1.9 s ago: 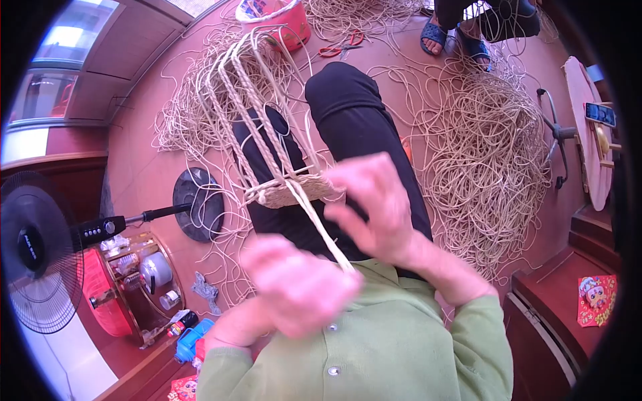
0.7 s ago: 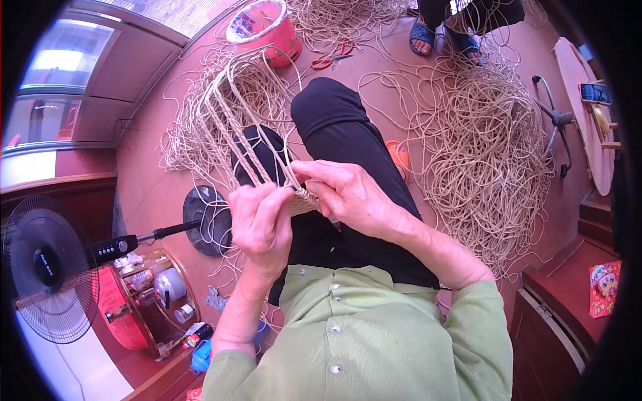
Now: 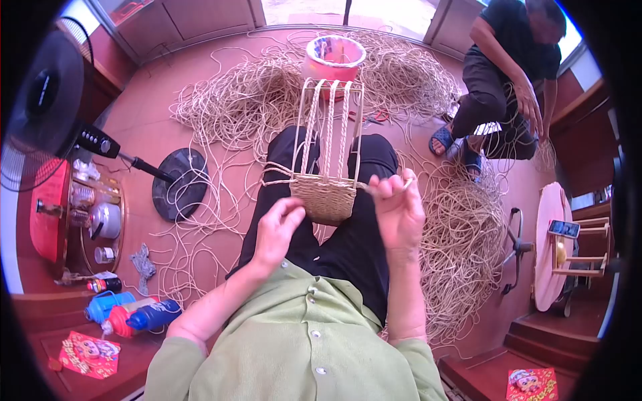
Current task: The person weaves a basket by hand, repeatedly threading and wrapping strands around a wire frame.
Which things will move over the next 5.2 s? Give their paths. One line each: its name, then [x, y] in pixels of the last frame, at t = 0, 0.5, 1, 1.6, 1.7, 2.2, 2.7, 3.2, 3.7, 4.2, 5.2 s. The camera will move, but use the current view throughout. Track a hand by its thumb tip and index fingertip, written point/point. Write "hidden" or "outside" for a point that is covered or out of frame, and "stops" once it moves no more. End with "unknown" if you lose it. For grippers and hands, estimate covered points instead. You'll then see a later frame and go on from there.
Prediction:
partly woven wire-frame basket: [328, 150] [330, 149] [325, 144] [330, 140] [335, 142] [335, 140] [337, 141] [328, 133] [328, 133] [326, 131] [312, 139]
long beige weaving cord: [369, 188] [383, 191] [421, 249] [412, 237] [385, 200] [390, 211] [380, 167] [390, 167] [346, 214] [402, 179] [370, 228]
left hand: [301, 211]/[304, 208] [298, 182]/[302, 177] [287, 172]/[298, 175] [292, 168]/[301, 171] [295, 166]/[305, 169] [299, 169]/[307, 169] [301, 170]/[307, 170] [365, 247]/[370, 206] [326, 197]/[331, 191] [331, 179]/[333, 178] [116, 124]/[119, 129]
right hand: [415, 182]/[410, 178] [462, 222]/[461, 214] [516, 280]/[519, 276] [508, 261]/[512, 258] [479, 225]/[483, 217] [481, 236]/[487, 225] [395, 174]/[391, 194] [375, 242]/[375, 233] [363, 191]/[368, 174] [348, 184]/[349, 171] [534, 260]/[542, 260]

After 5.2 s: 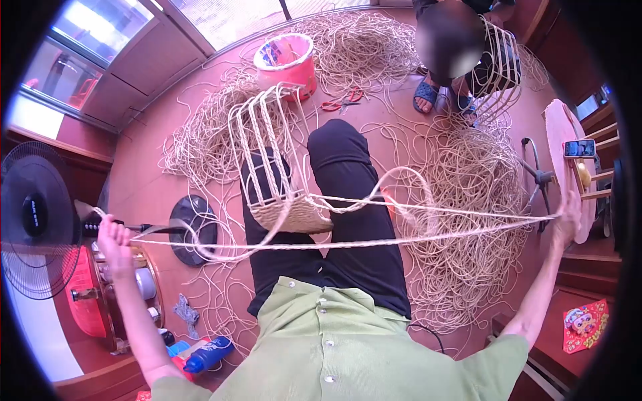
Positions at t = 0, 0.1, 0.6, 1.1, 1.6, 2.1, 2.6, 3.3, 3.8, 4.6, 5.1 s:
partly woven wire-frame basket: [275, 160] [275, 160] [275, 160] [275, 160] [273, 156] [277, 153] [280, 157] [286, 175] [291, 165] stops
long beige weaving cord: [341, 244] [337, 227] [308, 264] [384, 269] [336, 254] [337, 237] [334, 241] [424, 192] [328, 190] [321, 193] [315, 200]
left hand: [105, 215]/[109, 218] [127, 209]/[133, 209] [115, 282]/[117, 284] [207, 230]/[216, 234] [276, 206]/[283, 208] [288, 211]/[295, 208] [302, 221]/[307, 216] [267, 237]/[262, 217] [304, 182]/[318, 176] [308, 188]/[316, 185] [313, 197]/[322, 195]
right hand: [558, 197]/[567, 194] [515, 190]/[526, 173] [338, 206]/[339, 198] [547, 175]/[547, 167] [313, 196]/[313, 184] [341, 175]/[342, 192] [346, 175]/[342, 199] [594, 233]/[603, 216] [348, 197]/[339, 189] [326, 194]/[324, 188] [322, 207]/[319, 201]

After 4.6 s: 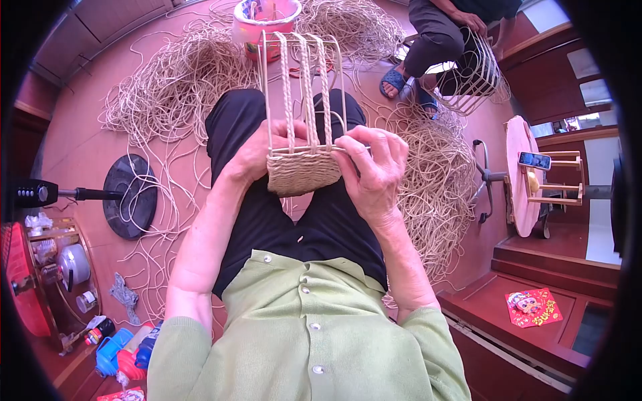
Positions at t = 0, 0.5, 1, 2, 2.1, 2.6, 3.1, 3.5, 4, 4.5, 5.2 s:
long beige weaving cord: [336, 149] [325, 157] [308, 162] [295, 154] [294, 153] [281, 162] [277, 159] [273, 160] [234, 163] [243, 174] [189, 219]
left hand: [312, 144]/[318, 142] [318, 154]/[324, 154] [290, 150]/[302, 148] [286, 154]/[297, 146] [288, 154]/[297, 147] [266, 156]/[275, 152] [278, 147]/[288, 148] [256, 147]/[277, 150] [172, 158]/[192, 154] [236, 173]/[234, 151] [70, 247]/[67, 246]
right hand: [340, 152]/[344, 144] [329, 165]/[333, 158] [292, 208]/[290, 201] [300, 160]/[302, 152] [299, 162]/[301, 152] [298, 180]/[291, 164] [292, 166]/[287, 153] [288, 168]/[282, 155] [285, 219]/[293, 209] [344, 151]/[336, 146] [342, 161]/[345, 159]

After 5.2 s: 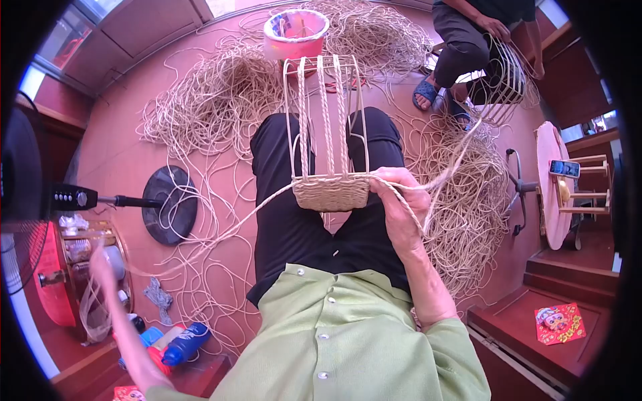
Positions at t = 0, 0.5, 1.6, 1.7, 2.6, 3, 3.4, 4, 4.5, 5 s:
partly woven wire-frame basket: [327, 135] [320, 132] [325, 138] [329, 138] [312, 142] [312, 142] [312, 142] [312, 142] [312, 142] [320, 132]
long beige weaving cord: [231, 231] [212, 218] [247, 185] [228, 187] [246, 247] [263, 247] [240, 231] [281, 206] [202, 227] [291, 235]
left hand: [109, 250]/[106, 248] [101, 255]/[98, 257] [227, 187]/[226, 170] [200, 202]/[201, 190] [183, 244]/[188, 239] [226, 251]/[234, 251] [160, 223]/[172, 221] [312, 335]/[315, 307] [248, 254]/[256, 249] [297, 177]/[303, 173]
right hand: [374, 181]/[377, 179] [365, 184]/[367, 177] [365, 172]/[361, 176] [368, 179]/[375, 176] [299, 244]/[294, 221] [300, 240]/[294, 231] [304, 238]/[298, 230] [312, 266]/[313, 261] [275, 254]/[275, 240] [332, 214]/[324, 202]

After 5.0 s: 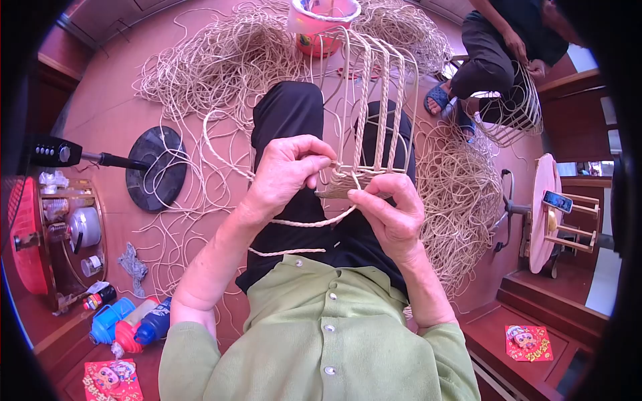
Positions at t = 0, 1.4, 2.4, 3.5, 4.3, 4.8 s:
partly woven wire-frame basket: [371, 118] [389, 136] [365, 119] [370, 117] [342, 118] [367, 124]
long beige weaving cord: [311, 224] [244, 236] [292, 167] [389, 205] [372, 186] [356, 280]
right hand: [359, 206]/[357, 193] [378, 225]/[385, 179] [453, 216]/[443, 223] [416, 217]/[420, 200] [426, 198]/[408, 215] [451, 158]/[442, 192]

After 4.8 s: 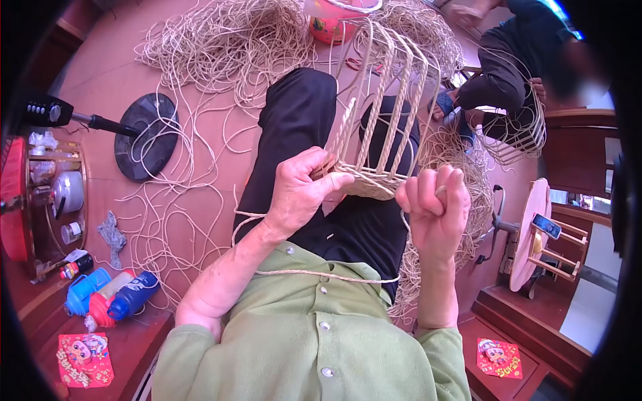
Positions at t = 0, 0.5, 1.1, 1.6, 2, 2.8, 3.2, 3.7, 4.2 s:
partly woven wire-frame basket: [383, 115] [377, 121] [380, 116] [384, 104] [373, 99] [369, 94] [370, 93] [367, 89] [374, 90]
long beige weaving cord: [346, 279] [345, 287] [350, 257] [402, 245] [402, 236] [399, 243] [401, 242] [398, 242] [409, 227]
left hand: [346, 174]/[337, 172] [314, 118]/[316, 128] [329, 264]/[339, 236] [334, 154]/[338, 146] [338, 141]/[348, 130] [330, 152]/[343, 145] [331, 150]/[345, 145] [335, 148]/[345, 143] [347, 148]/[351, 129]
right hand: [463, 167]/[448, 199] [397, 197]/[395, 212] [368, 267]/[380, 254] [408, 166]/[423, 157] [416, 136]/[359, 132] [374, 138]/[350, 133] [367, 141]/[344, 136] [358, 140]/[337, 143] [358, 141]/[340, 139]

